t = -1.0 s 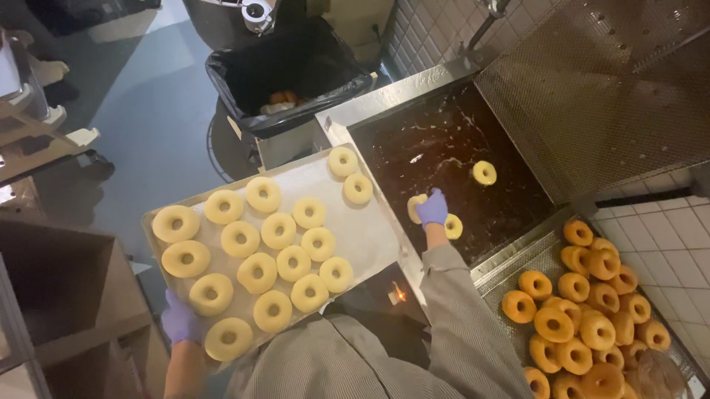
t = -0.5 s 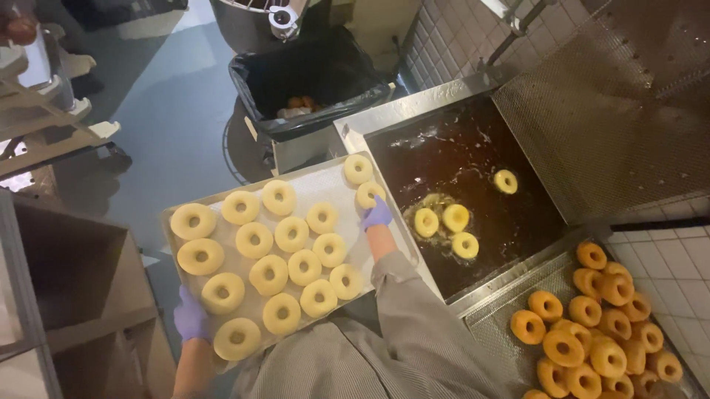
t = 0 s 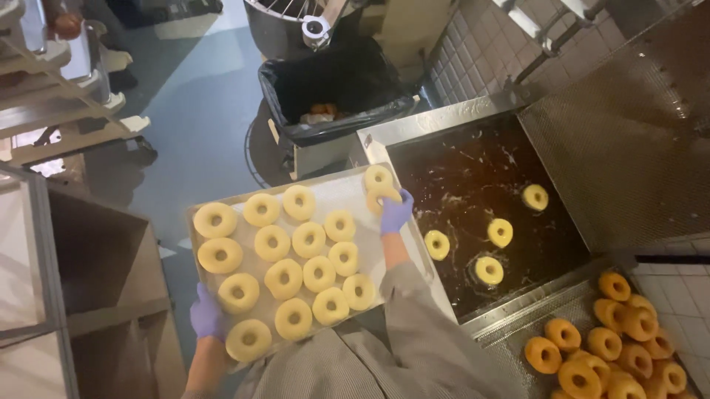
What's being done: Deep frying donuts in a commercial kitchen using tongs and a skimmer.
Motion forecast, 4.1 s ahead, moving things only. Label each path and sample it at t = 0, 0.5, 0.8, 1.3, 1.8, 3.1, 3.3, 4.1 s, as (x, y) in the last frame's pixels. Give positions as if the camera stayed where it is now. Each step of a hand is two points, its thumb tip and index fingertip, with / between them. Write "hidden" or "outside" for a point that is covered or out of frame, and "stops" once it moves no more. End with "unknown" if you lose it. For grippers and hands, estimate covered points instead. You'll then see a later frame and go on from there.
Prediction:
raw dough ring: (382, 198) (377, 179) (428, 201) (424, 237) stops
raw dough ring: (378, 178) (379, 176) (430, 198) (449, 207) stops
raw dough ring: (339, 225) (339, 225) (339, 225) (339, 226) (352, 245) (405, 193) stops
raw dough ring: (358, 292) (358, 292) (358, 292) (358, 292) (358, 292) (359, 294) (367, 300) (390, 274)
raw dough ring: (331, 306) (331, 306) (331, 306) (331, 306) (331, 306) (331, 306) (331, 306) (387, 279)
right hand: (386, 192)/(403, 188) (381, 177)/(397, 174) (429, 197)/(438, 191) (341, 222)/(349, 213) (356, 246)/(357, 222) (362, 294)/(366, 282) (375, 296)/(379, 287) (393, 273)/(409, 252)

